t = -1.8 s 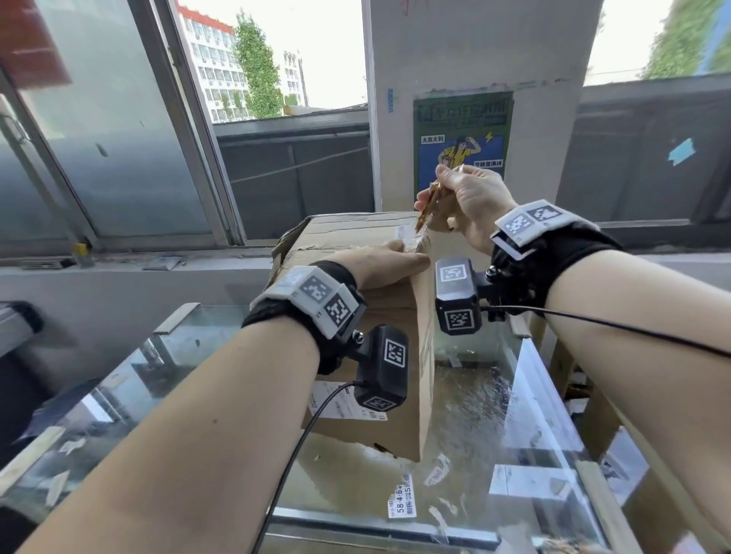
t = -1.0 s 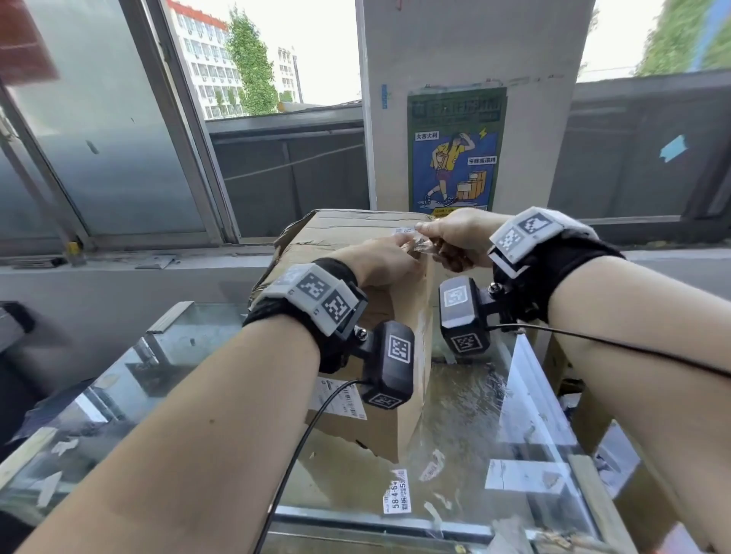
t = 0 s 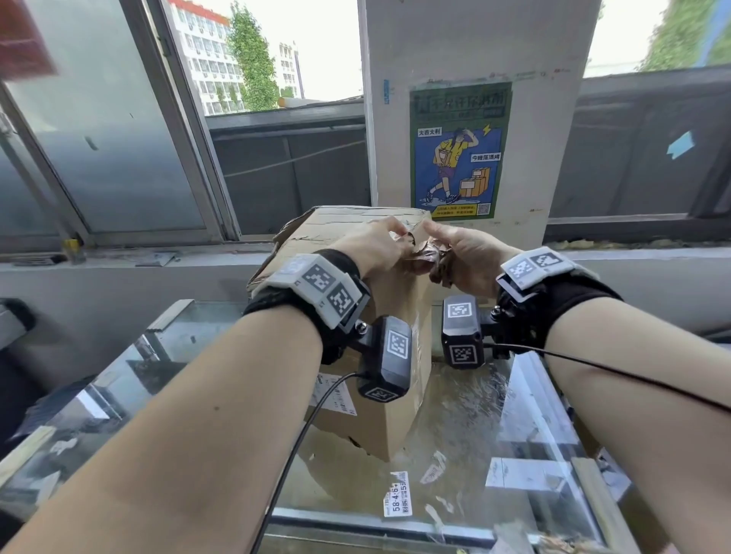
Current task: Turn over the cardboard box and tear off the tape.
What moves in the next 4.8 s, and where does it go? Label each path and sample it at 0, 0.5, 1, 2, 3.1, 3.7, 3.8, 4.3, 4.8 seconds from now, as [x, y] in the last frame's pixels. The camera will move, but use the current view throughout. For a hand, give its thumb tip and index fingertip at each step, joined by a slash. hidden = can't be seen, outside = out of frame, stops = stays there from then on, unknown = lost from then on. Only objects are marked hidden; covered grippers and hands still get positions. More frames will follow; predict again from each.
large brown cardboard box: [361, 318] [362, 316] [417, 319] [460, 361] [457, 366] stops
crumpled strip of clear packing tape: [428, 251] [421, 264] [395, 197] [367, 296] [397, 302] [383, 305] [382, 306] [389, 308] [399, 296]
left hand: [415, 240]/[409, 233] [405, 233]/[392, 238] [368, 177]/[355, 197] [339, 291]/[323, 316] [372, 310]/[368, 302] [379, 337]/[366, 308] [382, 340]/[368, 308] [384, 344]/[355, 280] [383, 348]/[367, 282]
right hand: [420, 222]/[421, 247] [421, 249]/[432, 250] [387, 180]/[397, 186] [351, 284]/[359, 286] [377, 291]/[389, 281] [383, 296]/[378, 300] [374, 299]/[379, 305] [379, 298]/[378, 297] [392, 287]/[392, 277]

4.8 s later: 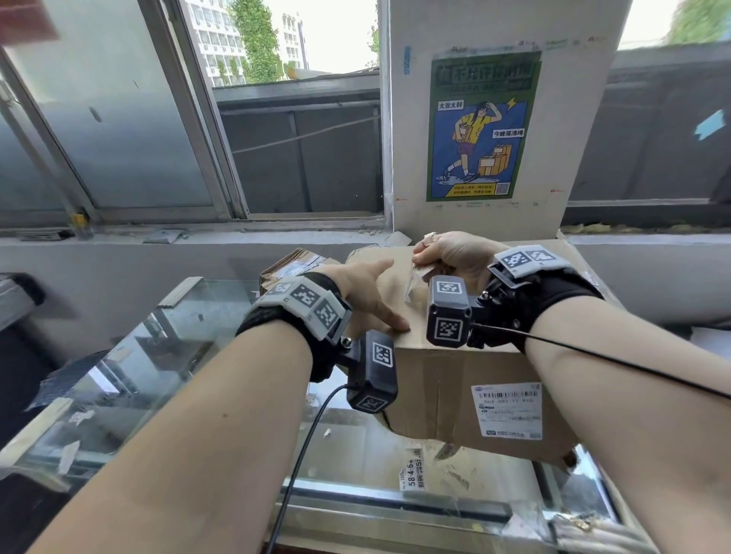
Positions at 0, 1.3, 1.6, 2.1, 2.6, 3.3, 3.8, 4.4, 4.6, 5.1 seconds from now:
large brown cardboard box: [480, 348] [486, 348] [488, 345] [486, 346] [494, 356] [483, 360] [486, 368] [489, 375] [500, 375] [502, 373]
crumpled strip of clear packing tape: [423, 274] [444, 283] [444, 285] [446, 274] [452, 250] [412, 287] [420, 277] [442, 279] [449, 285] [437, 271]
left hand: [406, 326]/[387, 259] [437, 328]/[417, 269] [441, 324]/[417, 266] [462, 325]/[434, 289] [432, 273]/[425, 276] [406, 283]/[397, 285] [439, 321]/[419, 286] [470, 333]/[422, 292] [484, 334]/[426, 292] [449, 328]/[420, 293]
right hand: [415, 264]/[417, 254] [431, 282]/[443, 282] [446, 277]/[451, 273] [437, 263]/[447, 259] [408, 238]/[435, 261] [423, 281]/[420, 276] [420, 273]/[407, 271] [419, 271]/[414, 279] [424, 277]/[419, 284] [425, 281]/[439, 270]

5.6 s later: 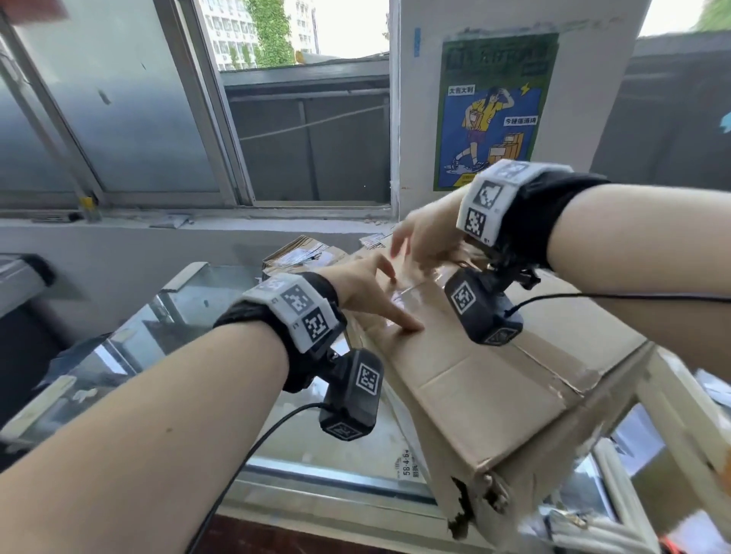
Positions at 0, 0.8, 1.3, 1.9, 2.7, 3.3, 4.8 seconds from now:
large brown cardboard box: [491, 366] [493, 391] [496, 391] [496, 394] [499, 369] [383, 307] [414, 299]
crumpled strip of clear packing tape: [434, 275] [444, 291] [440, 300] [446, 300] [470, 267] [466, 270] [454, 317]
left hand: [422, 327]/[396, 278] [458, 336]/[428, 272] [457, 340]/[431, 272] [455, 339]/[435, 271] [441, 306]/[395, 228] [462, 258]/[414, 183] [423, 314]/[413, 254]
right hand: [419, 256]/[400, 257] [446, 283]/[436, 277] [441, 294]/[440, 292] [447, 290]/[443, 287] [446, 259]/[433, 250] [441, 248]/[447, 240] [461, 291]/[460, 288]

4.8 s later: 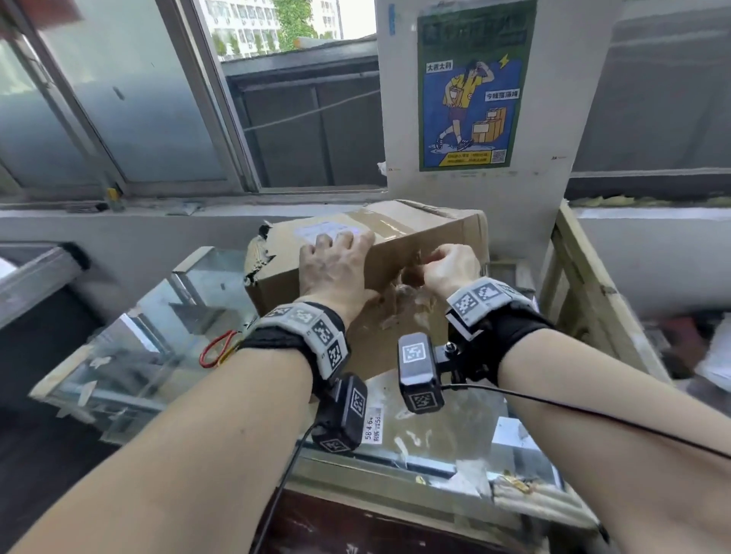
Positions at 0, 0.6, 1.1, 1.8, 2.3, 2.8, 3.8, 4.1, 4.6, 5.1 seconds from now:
crumpled strip of clear packing tape: [411, 291] [408, 334] [400, 335] [417, 320] [419, 323] [416, 328] [417, 326] [418, 341] [419, 340] [425, 328]
left hand: [378, 288]/[370, 230] [386, 316]/[375, 249] [385, 315]/[376, 249] [379, 327]/[376, 250] [376, 324]/[375, 249] [376, 325]/[376, 250] [398, 312]/[378, 248] [396, 305]/[376, 244] stops
right hand: [418, 266]/[418, 264] [402, 301]/[411, 304] [403, 303]/[408, 300] [413, 318]/[410, 313] [426, 326]/[404, 314] [413, 324]/[405, 319] [418, 324]/[402, 317] [417, 314]/[397, 311] [420, 299]/[401, 301] [412, 300]/[401, 301]

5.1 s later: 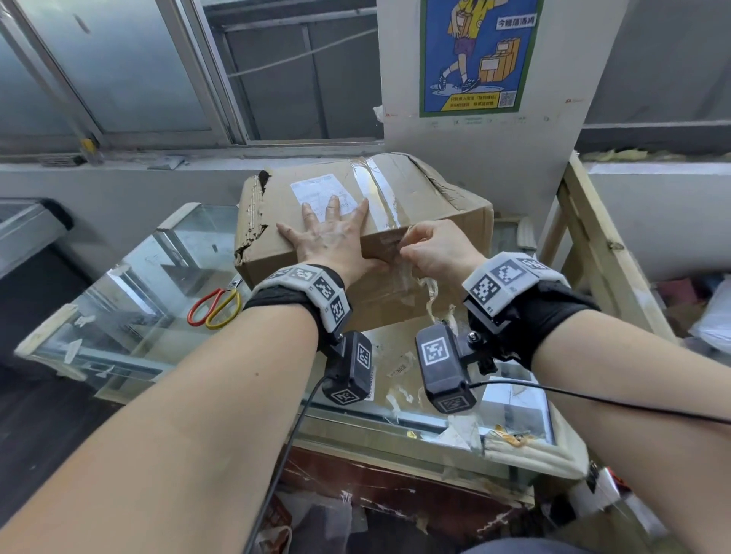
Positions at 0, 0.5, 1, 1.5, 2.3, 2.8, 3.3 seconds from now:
large brown cardboard box: [363, 240] [363, 238] [360, 236] [360, 240] [386, 215] [397, 163] [431, 191]
crumpled strip of clear packing tape: [420, 283] [405, 259] [404, 260] [408, 277] [439, 229] [372, 89] [414, 136]
left hand: [392, 259]/[365, 194] [385, 253]/[366, 194] [379, 252]/[367, 194] [384, 259]/[367, 199] [382, 252]/[370, 178] [380, 120]/[360, 39] [423, 162]/[396, 123]
right hand: [407, 253]/[395, 255] [403, 230]/[397, 244] [393, 246]/[391, 245] [394, 249]/[391, 254] [410, 193]/[436, 208] [356, 100]/[365, 94] [412, 135]/[405, 75]

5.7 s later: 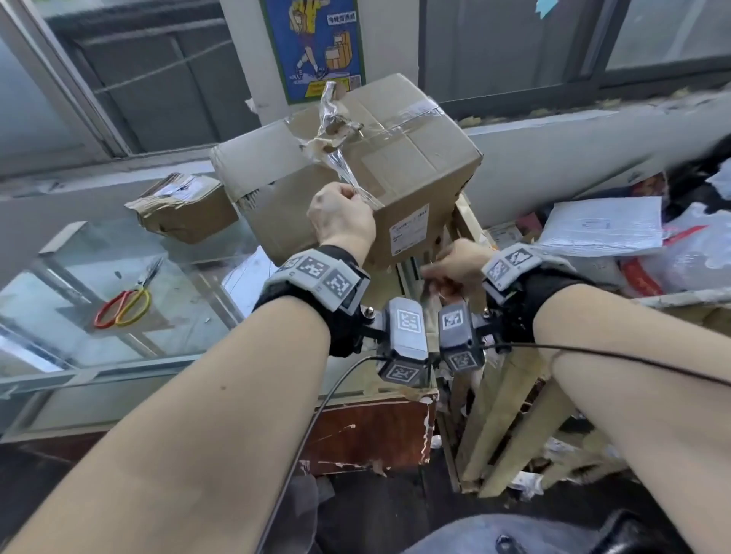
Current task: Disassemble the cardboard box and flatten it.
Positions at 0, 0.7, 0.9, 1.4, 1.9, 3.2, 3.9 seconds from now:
crumpled strip of clear packing tape: [333, 139] [344, 145] [343, 147] [343, 144] [338, 142] [330, 155] [356, 158]
small dark folding knife: [427, 286] [414, 250] [415, 246] [427, 230] [412, 230] [415, 243] [414, 247]
left hand: [351, 196]/[360, 194] [406, 234]/[385, 207] [410, 236]/[384, 207] [406, 232]/[384, 205] [399, 222]/[379, 201] [362, 203]/[359, 204] [376, 210]/[379, 193]
right hand: [421, 271]/[429, 279] [408, 242]/[401, 245] [406, 241]/[408, 244] [422, 219]/[430, 213] [400, 239]/[405, 225] [385, 223]/[393, 236] [405, 229]/[389, 255]

